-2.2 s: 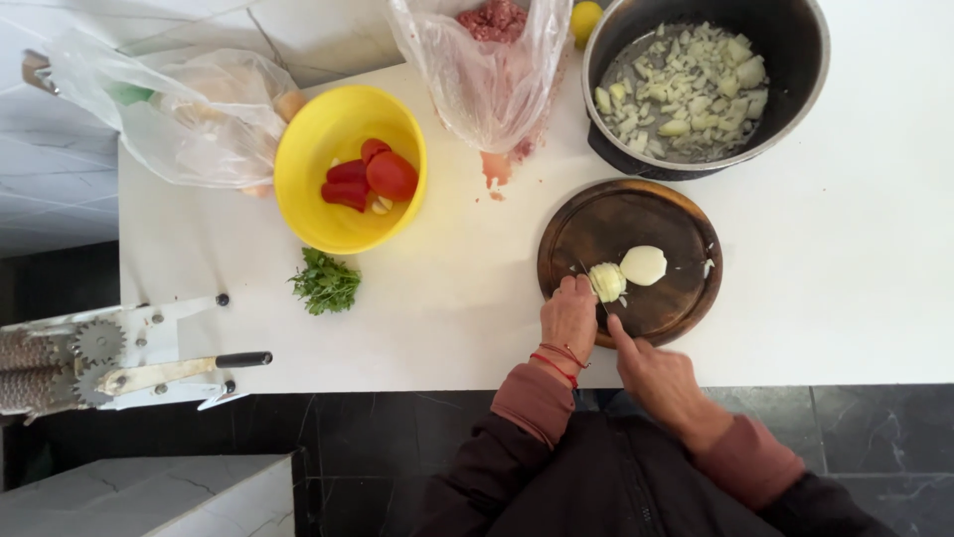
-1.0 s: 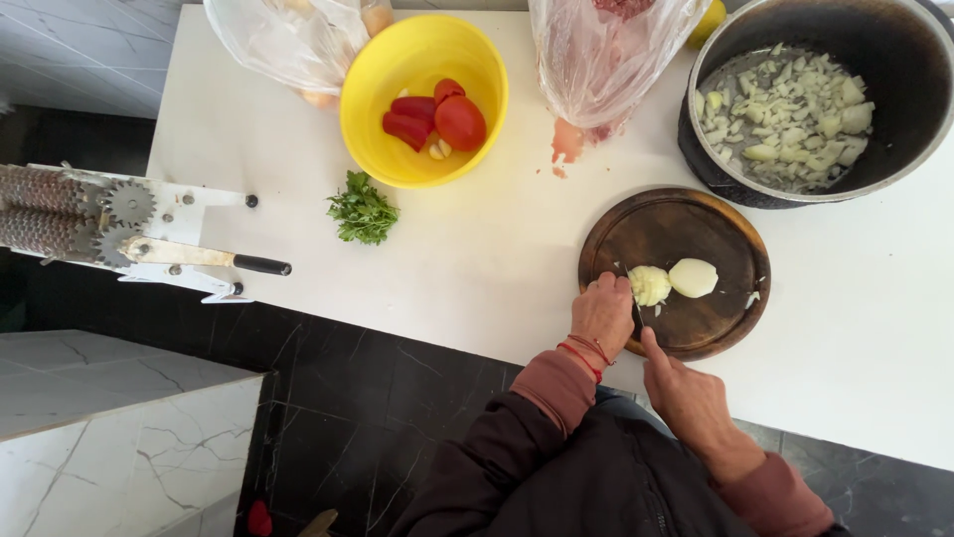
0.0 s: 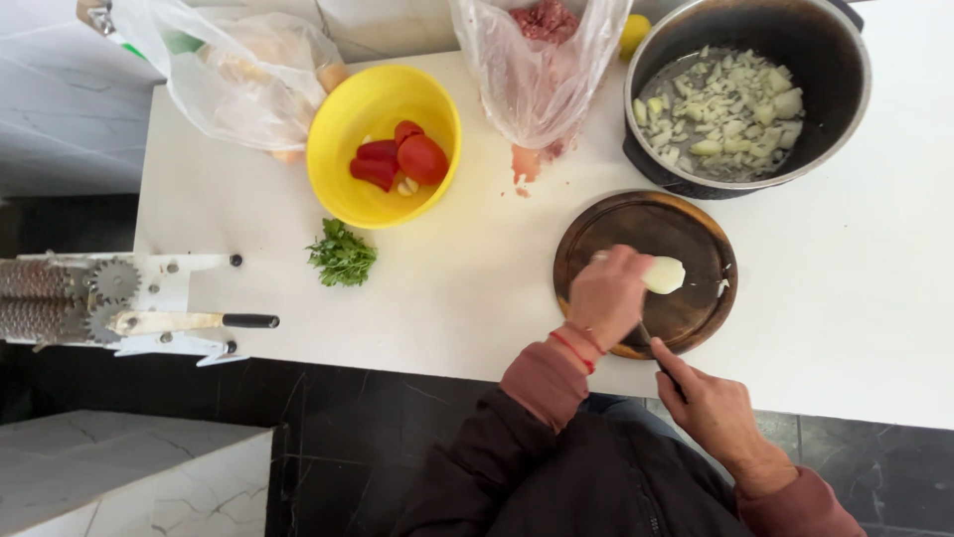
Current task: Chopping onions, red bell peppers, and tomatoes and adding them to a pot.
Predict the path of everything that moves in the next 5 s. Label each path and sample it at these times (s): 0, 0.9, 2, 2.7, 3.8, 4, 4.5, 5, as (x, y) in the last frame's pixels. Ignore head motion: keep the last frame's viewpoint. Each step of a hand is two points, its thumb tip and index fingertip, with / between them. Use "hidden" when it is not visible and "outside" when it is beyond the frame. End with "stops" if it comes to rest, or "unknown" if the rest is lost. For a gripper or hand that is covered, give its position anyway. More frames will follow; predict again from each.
black-handled kitchen knife: (645, 334) (654, 294) (632, 298) (650, 303) (630, 313) (625, 312) (616, 307) (614, 313)
peeled onion half: (662, 274) (595, 279) (607, 279) (615, 282) stops
left hand: (642, 279)/(643, 268) (607, 288)/(588, 259) (592, 280)/(594, 259) (618, 269)/(627, 263) (598, 295)/(606, 286) (598, 292)/(604, 283) (593, 294)/(599, 282) (592, 292)/(596, 288)
right hand: (661, 379)/(656, 340) (659, 343)/(661, 308) (649, 339)/(649, 306) (664, 341)/(666, 308) (638, 354)/(638, 322) (635, 355)/(634, 321) (627, 351)/(627, 316) (626, 351)/(623, 316)

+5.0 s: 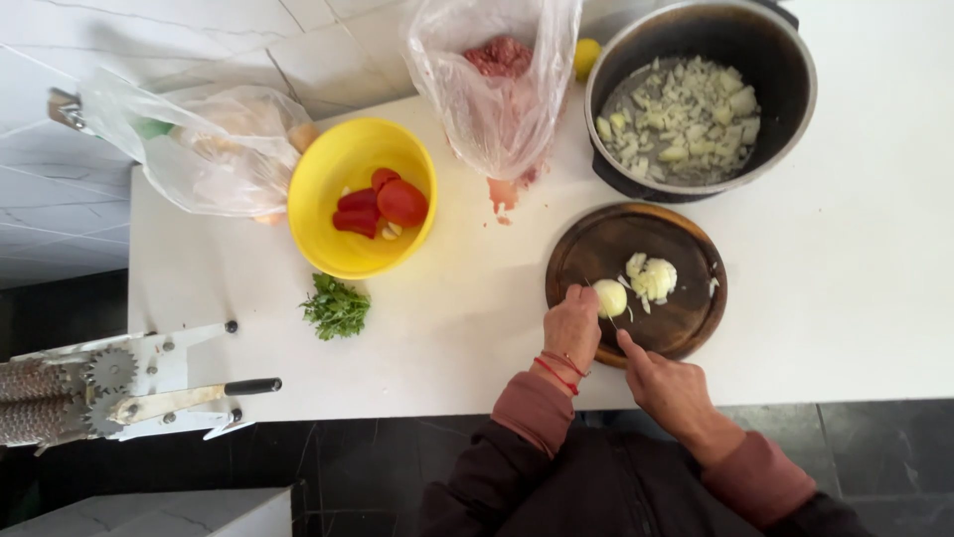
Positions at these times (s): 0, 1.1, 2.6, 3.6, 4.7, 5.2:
black-handled kitchen knife: (614, 327) (666, 312) (631, 330) (613, 316) (605, 316) (682, 291)
left hand: (589, 309)/(593, 305) (615, 315)/(602, 280) (599, 308)/(599, 287) (594, 302)/(591, 291) (590, 304)/(590, 297) (590, 302)/(597, 298)
right hand: (632, 363)/(624, 329) (678, 359)/(680, 322) (646, 374)/(641, 335) (632, 365)/(625, 325) (622, 368)/(616, 329) (693, 328)/(695, 315)

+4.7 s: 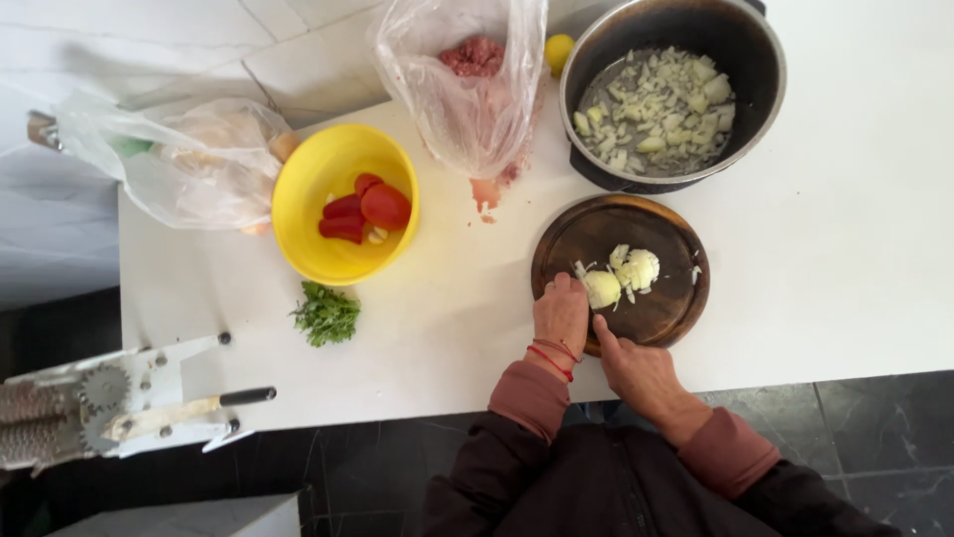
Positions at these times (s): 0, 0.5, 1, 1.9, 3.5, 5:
black-handled kitchen knife: (592, 312) (666, 283) (669, 277) (706, 220) (723, 127) (814, 236)
round wooden cutting board: (620, 276) (620, 276) (625, 275) (613, 167) (662, 280) (636, 282)
red bell pepper piece: (341, 219) (341, 219) (341, 219) (341, 219) (341, 219) (474, 227)
left hand: (577, 301)/(576, 294) (575, 299)/(582, 295) (553, 275)/(543, 249) (509, 194)/(521, 176) (580, 282)/(571, 278) (493, 241)/(495, 238)
right hand: (611, 363)/(603, 324) (678, 320)/(679, 307) (688, 305)/(682, 305) (733, 253)/(732, 226) (757, 115)/(762, 111) (788, 262)/(785, 268)

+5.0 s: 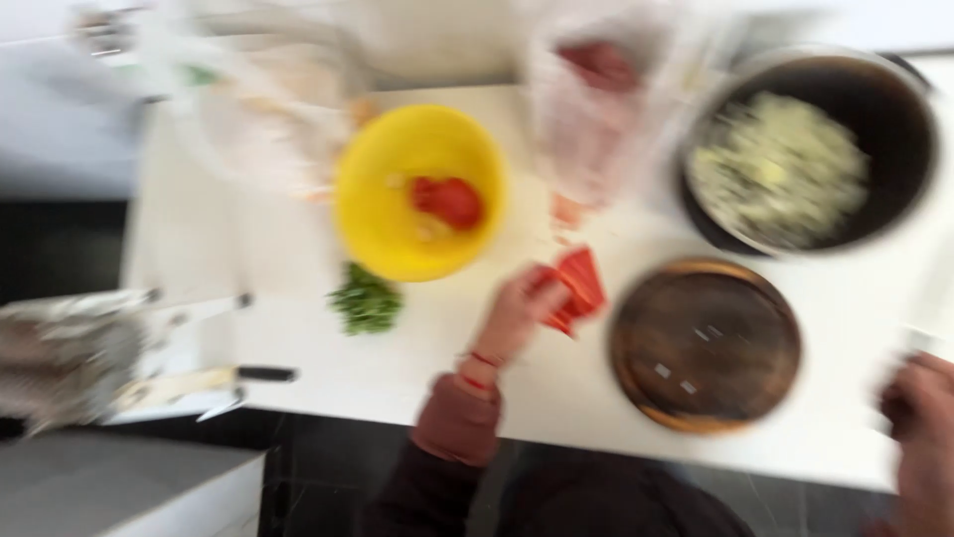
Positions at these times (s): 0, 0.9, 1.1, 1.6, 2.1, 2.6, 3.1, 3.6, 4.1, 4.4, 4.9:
black-handled kitchen knife: (912, 351) (677, 340) (691, 374) (693, 395) (695, 398) (689, 393) (693, 400) (674, 395) (673, 383) (652, 371) (653, 374)
red bell pepper piece: (572, 289) (669, 352) (672, 349) (671, 353) (671, 356) (675, 353) (677, 359) (679, 360) (677, 355) stops
left hand: (561, 285)/(560, 280) (651, 379)/(654, 365) (648, 375)/(651, 363) (646, 376)/(648, 369) (646, 378)/(650, 369) (647, 381)/(654, 375) (650, 382)/(660, 376) (645, 382)/(659, 374) (642, 384)/(656, 373) (641, 387)/(652, 379) (636, 385)/(645, 377)
right hand: (876, 370)/(870, 375) (697, 390)/(690, 353) (715, 438)/(707, 397) (717, 452)/(707, 410) (710, 457)/(703, 412) (711, 457)/(701, 412) (710, 465)/(704, 419) (693, 452)/(684, 409) (701, 448)/(684, 405) (689, 428)/(671, 387) (686, 440)/(668, 395)

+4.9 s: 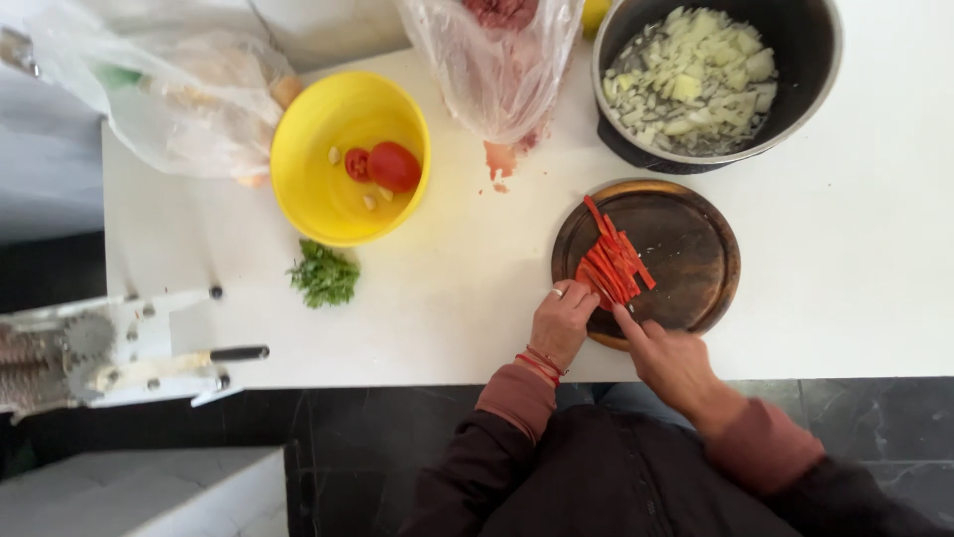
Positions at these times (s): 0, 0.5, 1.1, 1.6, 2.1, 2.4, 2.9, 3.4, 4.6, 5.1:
black-handled kitchen knife: (611, 298) (629, 325) (608, 309) (714, 312) (690, 292) (657, 276) (689, 310) (683, 306) (661, 284) (671, 291)
red bell pepper piece: (613, 265) (614, 266) (613, 262) (616, 267) (619, 263) (615, 281) (611, 277) (627, 280) (640, 266) (627, 266)
left hand: (589, 307)/(597, 298) (587, 304)/(595, 298) (585, 301)/(588, 298) (600, 222)/(611, 211) (592, 308)/(614, 260) (596, 315)/(623, 240) (599, 299)/(615, 251) (601, 332)/(613, 259) (648, 288)/(636, 234) (617, 283)/(614, 251)
right hand: (647, 359)/(625, 317) (659, 373)/(637, 333) (649, 364)/(625, 324) (731, 358)/(726, 321) (701, 334)/(698, 299) (675, 307)/(667, 276) (699, 346)/(697, 314) (693, 342)/(695, 310) (668, 318)/(671, 284) (675, 324)/(680, 291)

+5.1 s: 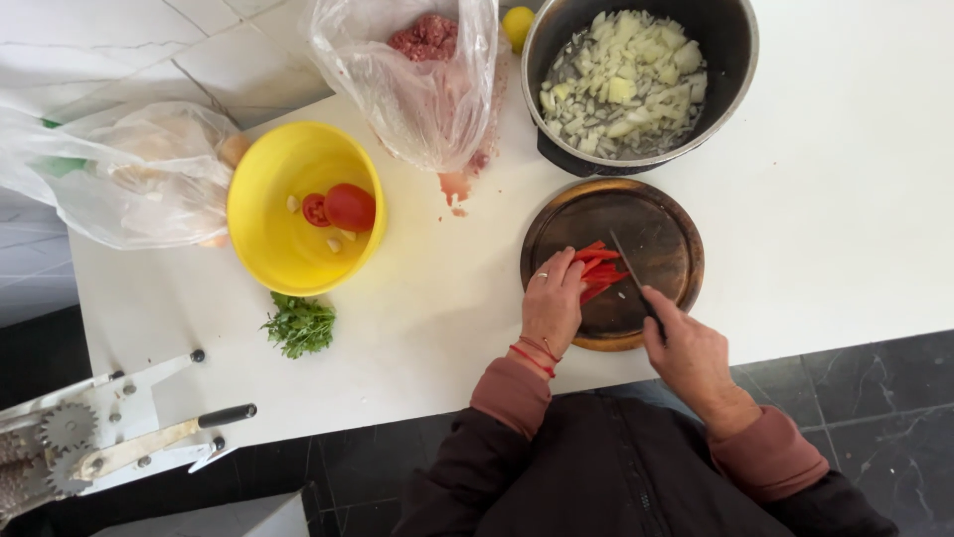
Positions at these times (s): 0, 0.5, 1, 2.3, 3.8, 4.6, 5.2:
black-handled kitchen knife: (639, 289) (651, 286) (655, 278) (629, 301) (620, 310) (597, 282) (596, 278)
left hand: (588, 287)/(580, 257) (612, 288)/(594, 257) (619, 294)/(591, 244) (604, 284)/(583, 248) (599, 285)/(578, 251) (595, 287)/(575, 256) (591, 292)/(569, 255)
right hand: (648, 320)/(648, 288) (659, 311)/(663, 288) (655, 317)/(666, 285) (650, 349)/(642, 314) (639, 352)/(631, 316) (617, 324)/(608, 291) (619, 331)/(609, 293)

